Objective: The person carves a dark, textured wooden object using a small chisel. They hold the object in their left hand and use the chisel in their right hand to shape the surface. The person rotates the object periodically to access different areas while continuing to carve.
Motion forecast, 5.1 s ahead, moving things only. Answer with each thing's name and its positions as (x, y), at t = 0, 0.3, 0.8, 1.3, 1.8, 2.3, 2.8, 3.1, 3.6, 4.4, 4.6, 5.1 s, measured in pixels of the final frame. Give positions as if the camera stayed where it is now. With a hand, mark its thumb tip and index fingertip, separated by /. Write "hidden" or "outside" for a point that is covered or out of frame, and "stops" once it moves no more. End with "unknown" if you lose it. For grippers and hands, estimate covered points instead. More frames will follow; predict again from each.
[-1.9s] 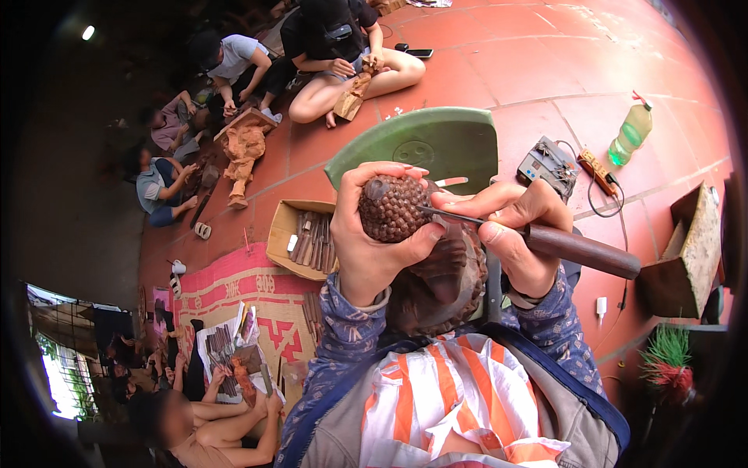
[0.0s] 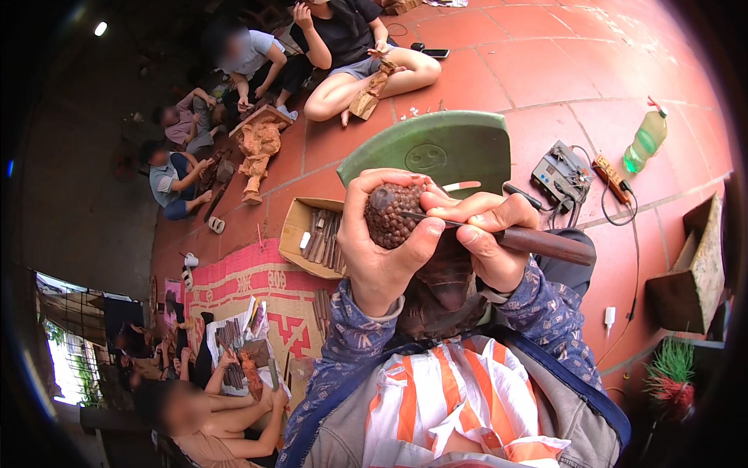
dark wooden Buddha statue: (435, 263) (435, 263) (432, 268) (429, 271) (424, 284) (428, 274) (428, 275) (426, 279) (425, 237) (444, 257) stops
wooden-handled chisel: (510, 238) (510, 238) (512, 266) (509, 284) (487, 303) (527, 329) (505, 305) (494, 312) (505, 338) (546, 256) (530, 268) (508, 249)
left hand: (441, 218)/(406, 177) (438, 216)/(404, 177) (442, 225)/(403, 175) (441, 233)/(407, 177) (406, 237)/(398, 177) (452, 245)/(410, 176) (457, 235)/(415, 176) (459, 234)/(415, 175) (461, 230)/(414, 175) (448, 228)/(408, 176) (446, 231)/(405, 179) (440, 222)/(403, 179)
right hand: (458, 234)/(478, 225) (456, 233)/(477, 225) (452, 248)/(477, 244) (451, 253)/(475, 253) (426, 258)/(445, 262) (454, 276)/(479, 275) (450, 256)/(472, 254) (435, 259)/(460, 258) (432, 318)/(446, 307) (495, 222)/(520, 218) (479, 240)/(500, 232) (454, 242)/(470, 235)

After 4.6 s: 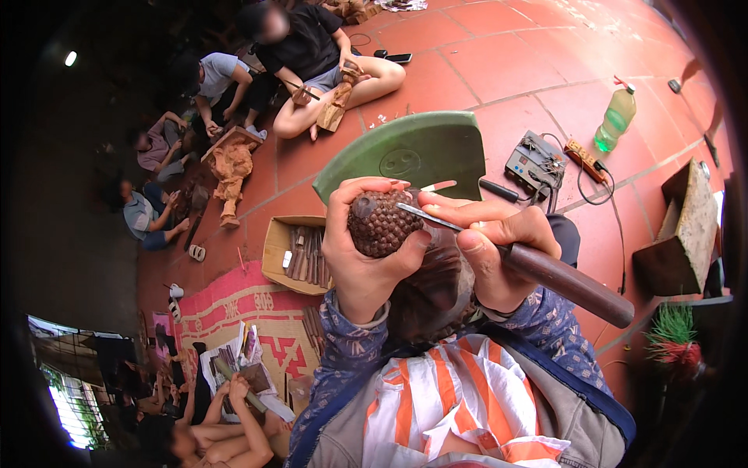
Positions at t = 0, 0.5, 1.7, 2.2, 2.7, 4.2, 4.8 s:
dark wooden Buddha statue: (430, 260) (422, 260) (419, 253) (419, 252) (419, 251) (425, 262) (417, 248)
wooden-handled chisel: (519, 256) (494, 241) (488, 211) (488, 217) (488, 213) (568, 270) (574, 249)
left hand: (430, 231)/(383, 184) (423, 223)/(382, 184) (413, 219)/(377, 187) (412, 216)/(380, 184) (409, 214)/(379, 187) (431, 233)/(401, 169) (417, 204)/(351, 165)
right hand: (465, 236)/(485, 225) (440, 241)/(455, 232) (441, 216)/(454, 213) (439, 223)/(452, 215) (437, 221)/(454, 214) (540, 251)/(538, 266) (548, 229)/(546, 248)

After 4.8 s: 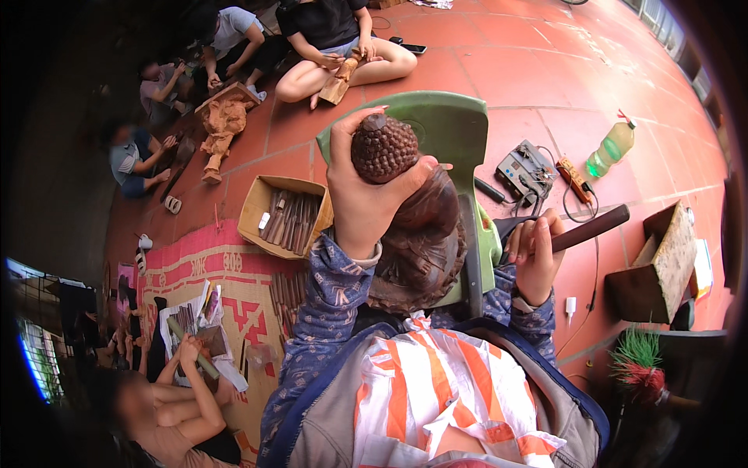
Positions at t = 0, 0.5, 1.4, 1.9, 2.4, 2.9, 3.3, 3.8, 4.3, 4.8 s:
dark wooden Buddha statue: (415, 213) (403, 211) (403, 211) (403, 211) (403, 211) (403, 211) (403, 211) (393, 193) stops
wooden-handled chisel: (563, 240) (555, 220) (444, 303) (276, 237) (250, 248) (473, 272) (501, 236) (469, 213) stops
left hand: (431, 161)/(376, 111) outside (444, 330)/(442, 280) (277, 229)/(284, 231) (249, 248)/(248, 214) (385, 284)/(396, 261) (384, 258)/(311, 166) (452, 188)/(340, 101) (452, 184)/(340, 101) (445, 183)/(345, 104)
right hand: (541, 216)/(536, 236) (535, 211)/(524, 232) (439, 323)/(455, 311) (474, 236)/(484, 223) (493, 249)/(491, 229) (496, 312)/(469, 274) (532, 276)/(502, 258) (495, 260)/(463, 238) (473, 260)/(459, 235) (479, 260)/(464, 239)

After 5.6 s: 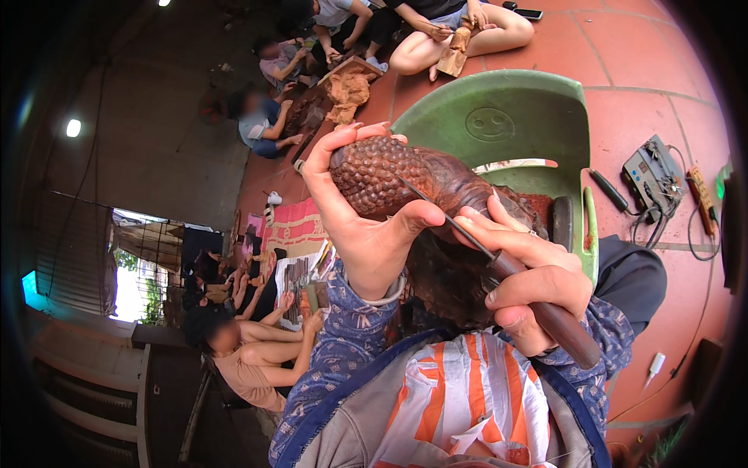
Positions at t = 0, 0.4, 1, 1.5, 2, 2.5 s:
dark wooden Buddha statue: (451, 199) (451, 201) (452, 197) (449, 198) (465, 224) (459, 240)
wooden-handled chisel: (504, 264) (505, 263) (514, 255) (505, 256) (572, 159) (540, 247)
left hand: (456, 220)/(342, 124) (454, 219)/(343, 126) (463, 222)/(344, 126) (460, 218)/(345, 126) (469, 206)/(349, 124) (468, 222)/(337, 122)
right hand: (495, 337)/(492, 297) (496, 339)/(494, 296) (505, 312)/(498, 285) (488, 326)/(496, 283) (630, 149)/(596, 167) (572, 283)/(535, 260)

